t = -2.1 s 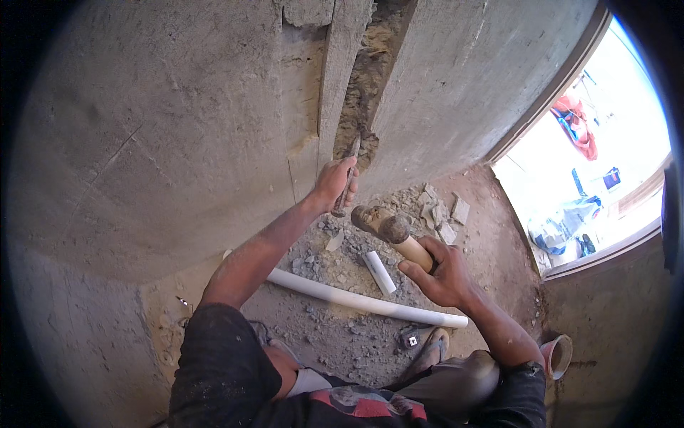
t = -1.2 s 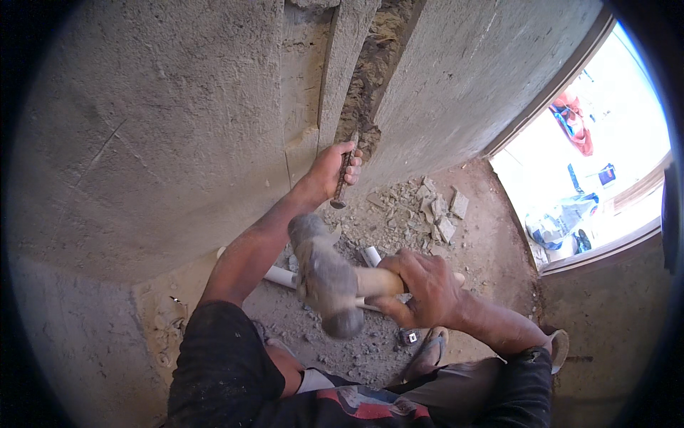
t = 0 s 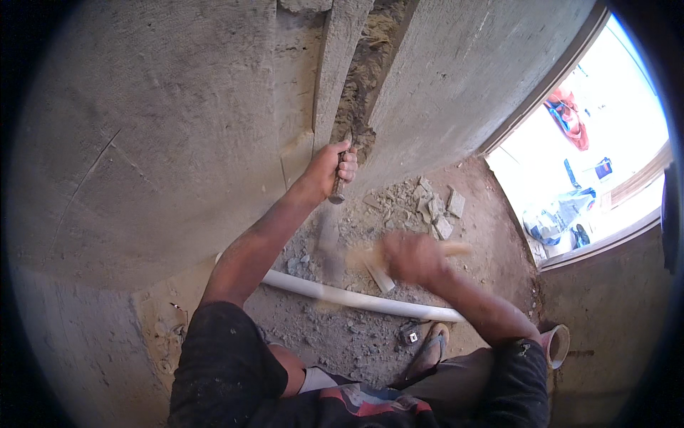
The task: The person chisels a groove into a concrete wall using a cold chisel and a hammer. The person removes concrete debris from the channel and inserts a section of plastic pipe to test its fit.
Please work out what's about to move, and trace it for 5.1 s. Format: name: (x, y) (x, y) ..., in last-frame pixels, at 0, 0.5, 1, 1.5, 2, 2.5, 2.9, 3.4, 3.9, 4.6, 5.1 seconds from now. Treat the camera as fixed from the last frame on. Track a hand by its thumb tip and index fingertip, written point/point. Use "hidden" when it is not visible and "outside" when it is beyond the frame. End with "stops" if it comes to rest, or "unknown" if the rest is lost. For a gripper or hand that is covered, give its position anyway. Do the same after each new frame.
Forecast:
ball-peen hammer with wooden handle: (361, 255) (375, 238) (376, 235) (372, 243) (379, 244) (377, 252) (389, 261) (375, 286) (351, 283) (367, 247) (378, 243)
steel cold chisel: (343, 169) (342, 166) (344, 169) (343, 166) (350, 167) (343, 171) (356, 182) (341, 179) (334, 179) (343, 175) (341, 176)
left hand: (350, 144)/(352, 154) (349, 137)/(351, 148) (348, 140)/(351, 149) (348, 140)/(350, 149) (349, 138)/(353, 148) (347, 143)/(352, 153) (356, 157)/(361, 169) (347, 153)/(351, 163) stops
right hand: (376, 279)/(384, 262) (383, 267)/(394, 247) (384, 258)/(397, 241) (385, 270)/(395, 251) (389, 263)/(403, 243) (390, 263)/(403, 243) (398, 277)/(412, 257) (388, 299)/(399, 271) (367, 294)/(380, 269) (382, 270)/(391, 252) (382, 269)/(399, 251)

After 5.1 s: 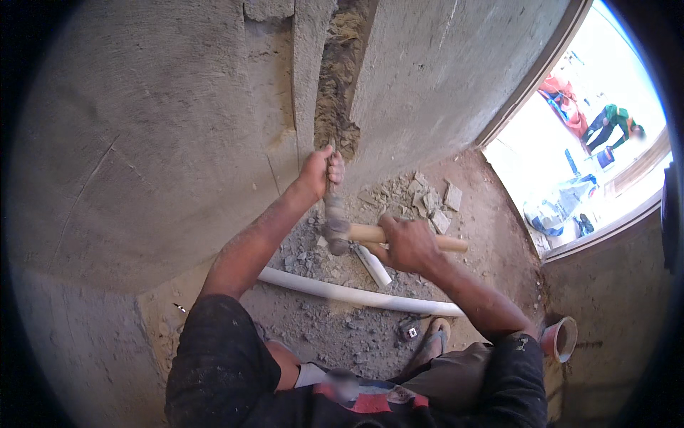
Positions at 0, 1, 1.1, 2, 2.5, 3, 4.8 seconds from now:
ball-peen hammer with wooden handle: (366, 233) (421, 246) (418, 252) (411, 269) (414, 268) (414, 267) (420, 259)
steel cold chisel: (331, 171) (349, 223) (345, 228) (327, 210) (324, 179) (328, 173) (345, 207)
left hand: (334, 147)/(340, 157) (351, 205)/(348, 211) (347, 212)/(346, 217) (334, 197)/(335, 202) (338, 184)/(334, 184) (337, 172)/(332, 168) (339, 193)/(346, 198)
right hand: (370, 259)/(387, 241) (422, 252)/(429, 258) (418, 256)/(424, 261) (422, 280)/(424, 275) (424, 279)/(427, 274) (423, 278)/(429, 275) (419, 274)/(422, 278)

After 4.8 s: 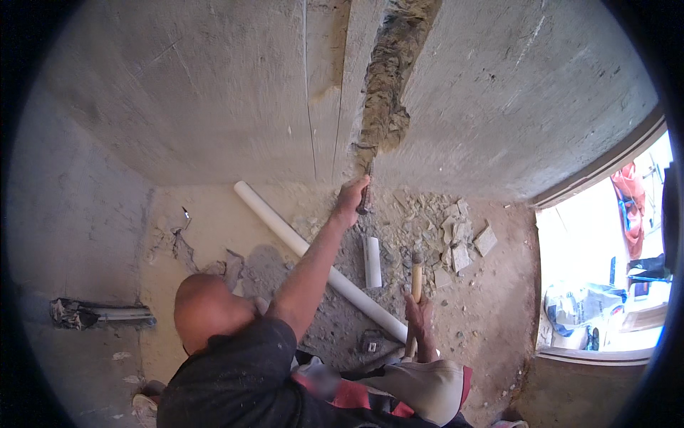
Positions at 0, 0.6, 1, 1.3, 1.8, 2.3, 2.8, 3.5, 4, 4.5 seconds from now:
ball-peen hammer with wooden handle: (417, 280) (360, 245) (300, 278) (400, 198) (358, 223) (357, 219) (363, 219) (339, 264) (353, 263) (359, 270)
steel cold chisel: (366, 190) (363, 176) (359, 184) (360, 185) (356, 173) (357, 172) (362, 171) stops
left hand: (365, 174)/(371, 183) (363, 170)/(368, 177) (364, 166)/(371, 174) (362, 165)/(370, 172) (357, 162)/(366, 168) (361, 163)/(369, 171) (361, 164)/(369, 167) (361, 160)/(367, 164) stops
right hand: (408, 294)/(410, 300) (373, 274)/(385, 255) (334, 282)/(340, 254) (391, 224)/(409, 223) (362, 253)/(378, 237) (359, 252)/(375, 237) (369, 243)/(388, 231) (347, 273)/(362, 250) (353, 271)/(370, 247) (363, 268)/(376, 250)

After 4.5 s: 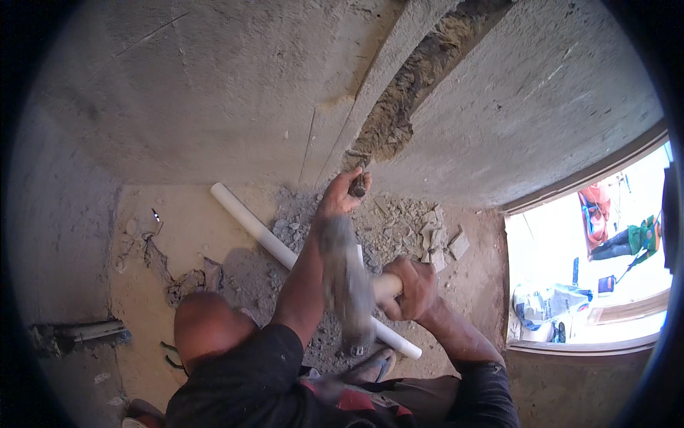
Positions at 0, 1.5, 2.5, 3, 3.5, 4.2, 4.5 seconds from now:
ball-peen hammer with wooden handle: (372, 287) (397, 244) (401, 216) (403, 211) (411, 218) (410, 204) (498, 277)
steel cold chisel: (360, 182) (365, 178) (370, 176) (373, 177) (377, 175) (370, 168) (371, 176)
right hand: (376, 285)/(387, 267) (393, 263)/(402, 256) (403, 236)/(413, 235) (400, 226)/(411, 226) (411, 244)/(420, 236) (412, 231)/(420, 229) (449, 263)/(444, 240)

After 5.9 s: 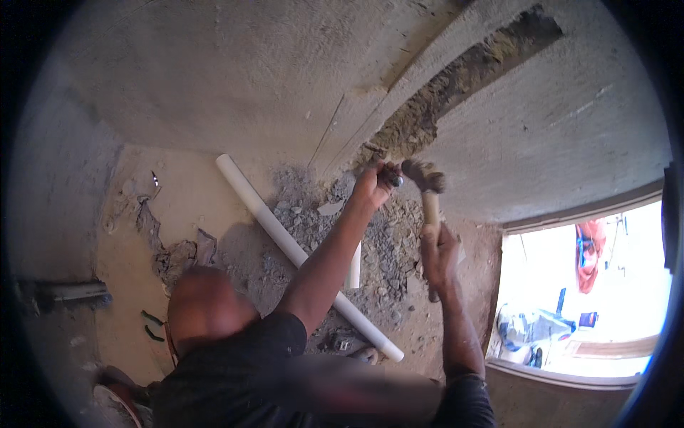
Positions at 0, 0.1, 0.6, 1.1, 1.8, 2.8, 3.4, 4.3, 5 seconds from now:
ball-peen hammer with wooden handle: (431, 205) (469, 216) (449, 210) (442, 206) (426, 221) (473, 233) (451, 206) (521, 292) (427, 216)
steel cold chisel: (389, 174) (390, 172) (391, 174) (393, 177) (379, 188) (393, 178) (387, 163) (390, 166) (392, 165)
left hand: (379, 159)/(384, 161) (380, 159)/(385, 160) (381, 159)/(386, 160) (380, 159)/(388, 162) (379, 176)/(382, 184) (380, 161)/(390, 163) (376, 150)/(388, 149) (380, 156)/(388, 157) (385, 158)/(392, 160)
right hand: (429, 225)/(429, 231) (456, 238)/(448, 240) (443, 232)/(439, 239) (440, 225)/(437, 228) (421, 237)/(424, 242) (460, 254)/(460, 249) (441, 226)/(436, 230) (490, 269)/(485, 256) (430, 234)/(428, 234)

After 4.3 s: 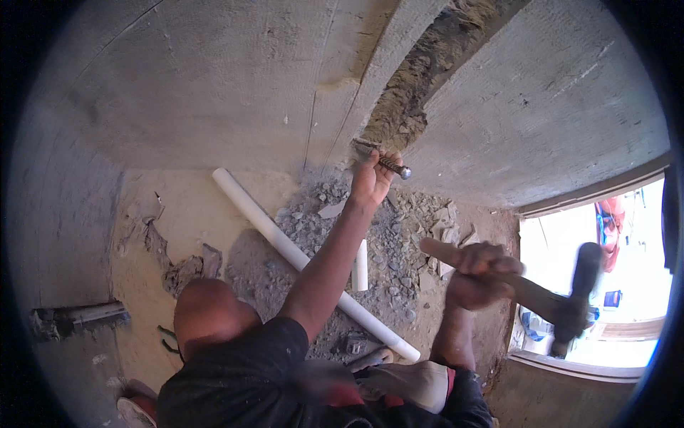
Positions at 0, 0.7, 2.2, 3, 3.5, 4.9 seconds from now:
ball-peen hammer with wooden handle: (531, 294) (427, 210) (503, 232) (491, 232) (486, 257) (442, 214)
steel cold chisel: (386, 160) (388, 159) (384, 176) (384, 170) (388, 164) (386, 177)
right hand: (494, 269)/(488, 253) (430, 230)/(430, 230) (481, 249)/(469, 241) (472, 253)/(465, 245) (437, 258)/(445, 242) (436, 237)/(430, 240)

